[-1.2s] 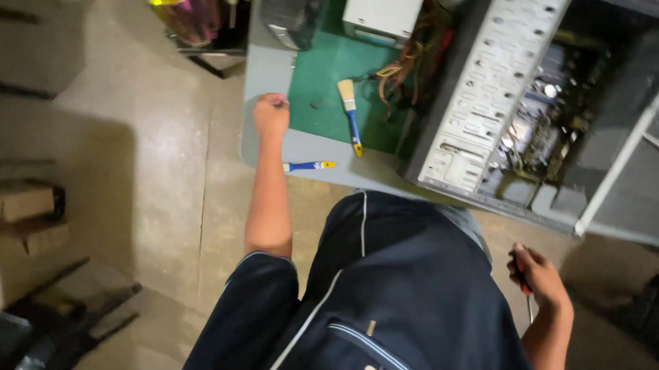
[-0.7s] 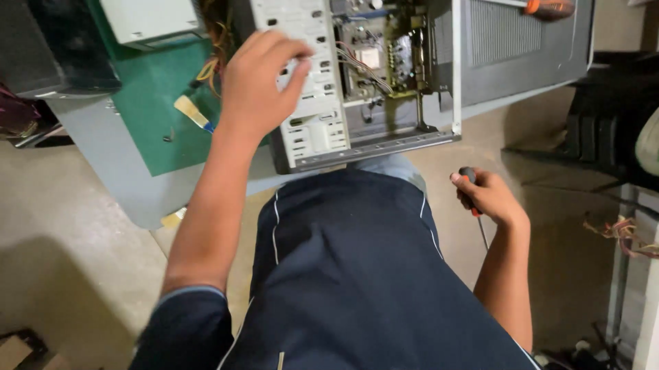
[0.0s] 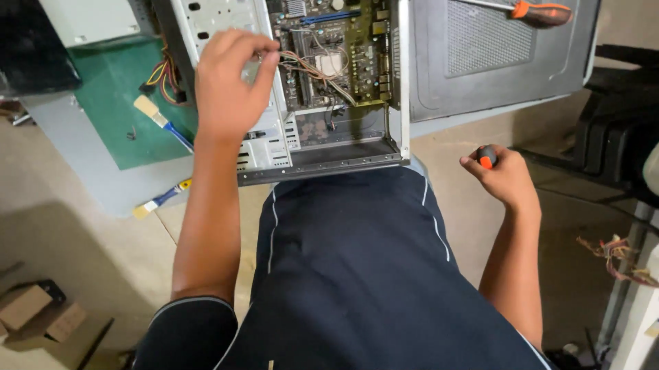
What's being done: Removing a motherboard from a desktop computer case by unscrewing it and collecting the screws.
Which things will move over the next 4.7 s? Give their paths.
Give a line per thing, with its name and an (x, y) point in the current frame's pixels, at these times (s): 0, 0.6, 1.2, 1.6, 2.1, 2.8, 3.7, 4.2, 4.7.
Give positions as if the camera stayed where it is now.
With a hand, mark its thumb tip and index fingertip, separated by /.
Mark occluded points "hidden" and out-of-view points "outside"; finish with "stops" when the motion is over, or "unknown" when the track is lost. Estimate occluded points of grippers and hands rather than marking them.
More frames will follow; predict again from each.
black and orange screwdriver: (486, 159) (477, 145) (460, 149) (456, 149) (464, 110) (428, 50) (435, 65) stops
left hand: (271, 50)/(276, 49) (259, 39)/(258, 31) (311, 79)/(309, 37) (298, 79)/(295, 47) (300, 62)/(303, 50) (349, 142)/(331, 123) (352, 146)/(345, 130) (354, 141)/(355, 135) (297, 140)/(300, 123)
right hand: (464, 159)/(472, 166) (461, 136)/(476, 160) (444, 148)/(464, 163) (441, 148)/(459, 163) (446, 104)/(463, 101) (420, 53)/(434, 26) outside (484, 4)/(481, 6) (405, 30)/(393, 36)

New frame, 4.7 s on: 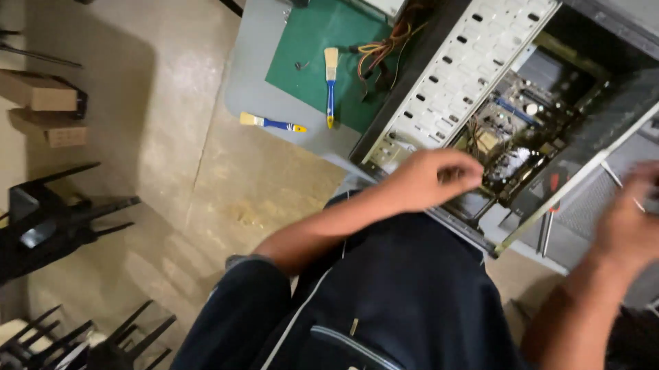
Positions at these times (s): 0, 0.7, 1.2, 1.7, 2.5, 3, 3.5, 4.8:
motherboard: (512, 136) (512, 136) (512, 136) (512, 136) (499, 145) (488, 140) (487, 137) (504, 148)
left hand: (476, 186)/(484, 176) (362, 134)/(367, 126) (286, 24)/(287, 16) (275, 32)/(273, 25) (455, 192)/(449, 190) (428, 158)/(432, 153) (442, 178)/(418, 161) (454, 163)/(442, 162)
right hand: (614, 180)/(605, 178) (354, 150)/(349, 138) (407, 187)/(407, 188) (484, 198)/(486, 194) (500, 102)/(512, 96) (493, 100)/(504, 92) (491, 91)/(504, 79) (499, 84)/(514, 81)

